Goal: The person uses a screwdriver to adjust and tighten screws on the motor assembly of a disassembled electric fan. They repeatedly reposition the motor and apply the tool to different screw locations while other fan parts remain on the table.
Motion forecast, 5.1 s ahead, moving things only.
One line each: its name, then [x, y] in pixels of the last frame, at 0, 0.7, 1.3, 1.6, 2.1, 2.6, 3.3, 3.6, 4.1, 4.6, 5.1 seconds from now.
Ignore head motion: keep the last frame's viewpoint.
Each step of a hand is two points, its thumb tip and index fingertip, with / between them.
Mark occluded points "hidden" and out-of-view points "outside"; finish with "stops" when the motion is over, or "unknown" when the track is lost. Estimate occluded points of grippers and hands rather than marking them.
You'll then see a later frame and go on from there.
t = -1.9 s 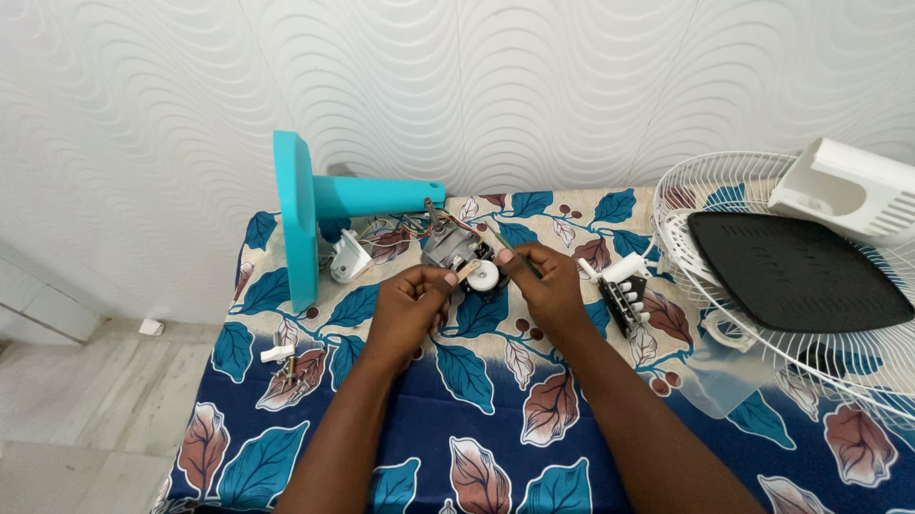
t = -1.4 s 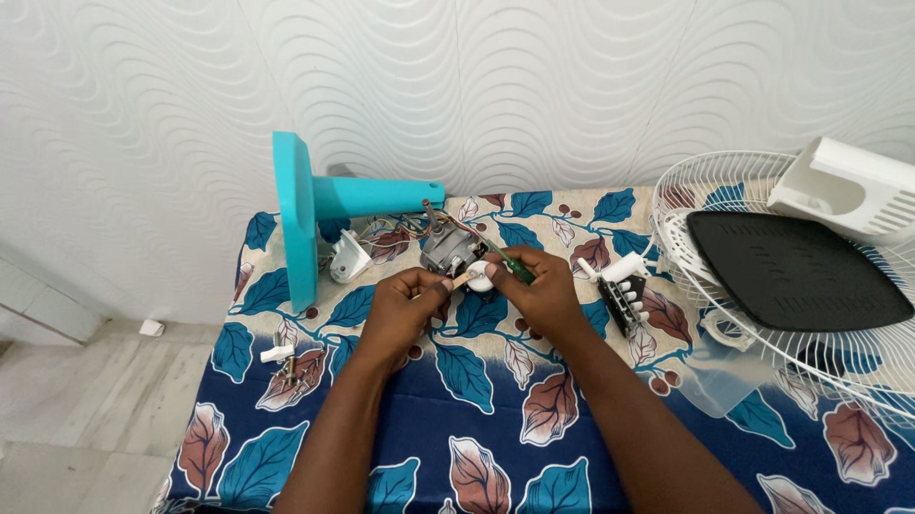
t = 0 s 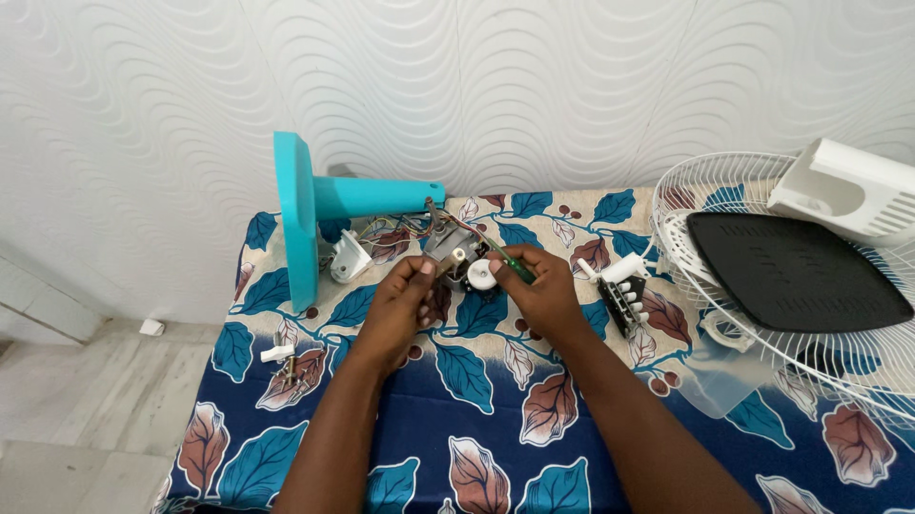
green-handled screwdriver: [508, 260] [466, 294] [448, 300] [450, 301] [449, 305] [450, 303] [455, 300] [465, 283] [501, 256] [528, 223] [499, 249]
curved metal link arm: [436, 273] [394, 275] [405, 288] [398, 295] [406, 297] [411, 306] [414, 306] [425, 299] [463, 268] stops
left hand: [431, 261]/[441, 273] [395, 256]/[435, 267] [437, 293]/[446, 292] [429, 297]/[434, 307] [339, 333]/[321, 322] [320, 368]/[302, 347] [305, 359]/[294, 358] [325, 339]/[317, 335] [450, 258]/[447, 248] [441, 255]/[436, 248] [448, 263]/[441, 255]
right hand: [491, 264]/[489, 260] [456, 302]/[461, 304] [441, 306]/[450, 290] [437, 311]/[447, 293] [436, 313]/[445, 312] [438, 311]/[443, 308] [440, 308]/[443, 308] [448, 289]/[449, 293] [479, 257]/[478, 270] [508, 217]/[503, 242] [479, 249]/[477, 258]

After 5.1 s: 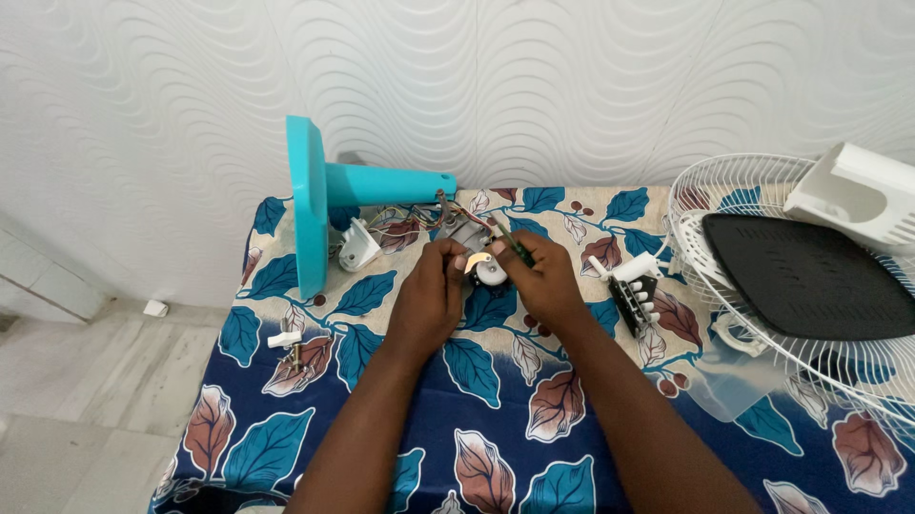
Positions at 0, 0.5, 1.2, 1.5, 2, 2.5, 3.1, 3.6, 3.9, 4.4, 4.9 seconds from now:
curved metal link arm: [476, 260] [476, 262] hidden hidden hidden hidden [479, 305] [469, 289] hidden hidden hidden
left hand: [463, 258]/[456, 249] [465, 262]/[461, 255] [472, 260]/[468, 252] [480, 263]/[478, 254] [477, 266]/[478, 258] [481, 265]/[482, 257] [481, 266]/[478, 259] [479, 289]/[487, 256] [477, 279]/[484, 255] [483, 277]/[487, 256] [482, 281]/[492, 258]
right hand: [495, 245]/[491, 254] [485, 273]/[485, 257] [491, 270]/[488, 262] [491, 271]/[491, 266] [493, 270]/[493, 267] [492, 269]/[489, 263] [491, 272]/[491, 264] [494, 269]/[496, 258] stops

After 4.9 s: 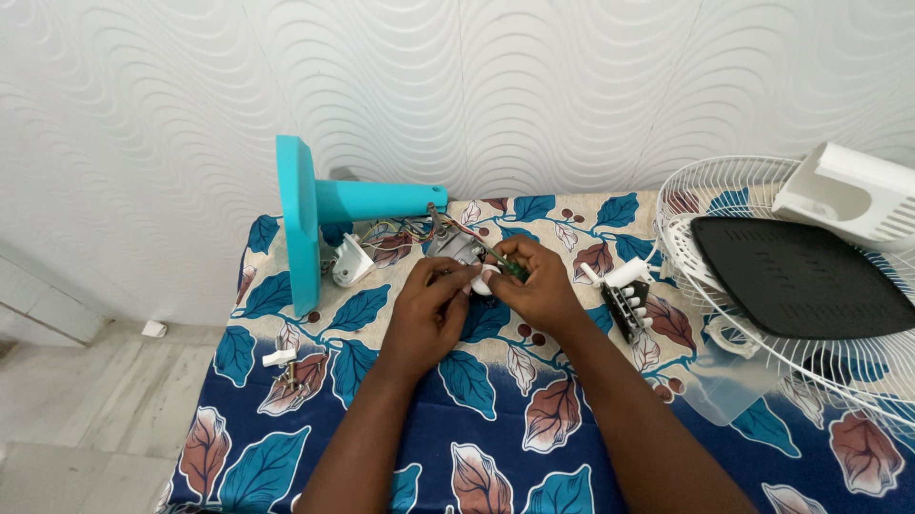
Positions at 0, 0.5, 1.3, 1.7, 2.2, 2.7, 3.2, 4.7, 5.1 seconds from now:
green-handled screwdriver: [503, 260] [519, 229] [504, 214] [490, 229] [482, 235] [474, 240] [477, 236] stops
right hand: [487, 276]/[491, 261] [513, 241]/[527, 227] [495, 231]/[487, 216] [482, 243]/[475, 228] [478, 244]/[463, 225] [472, 252]/[457, 222] [464, 254]/[481, 231] [472, 245]/[471, 200] [475, 243]/[473, 195]

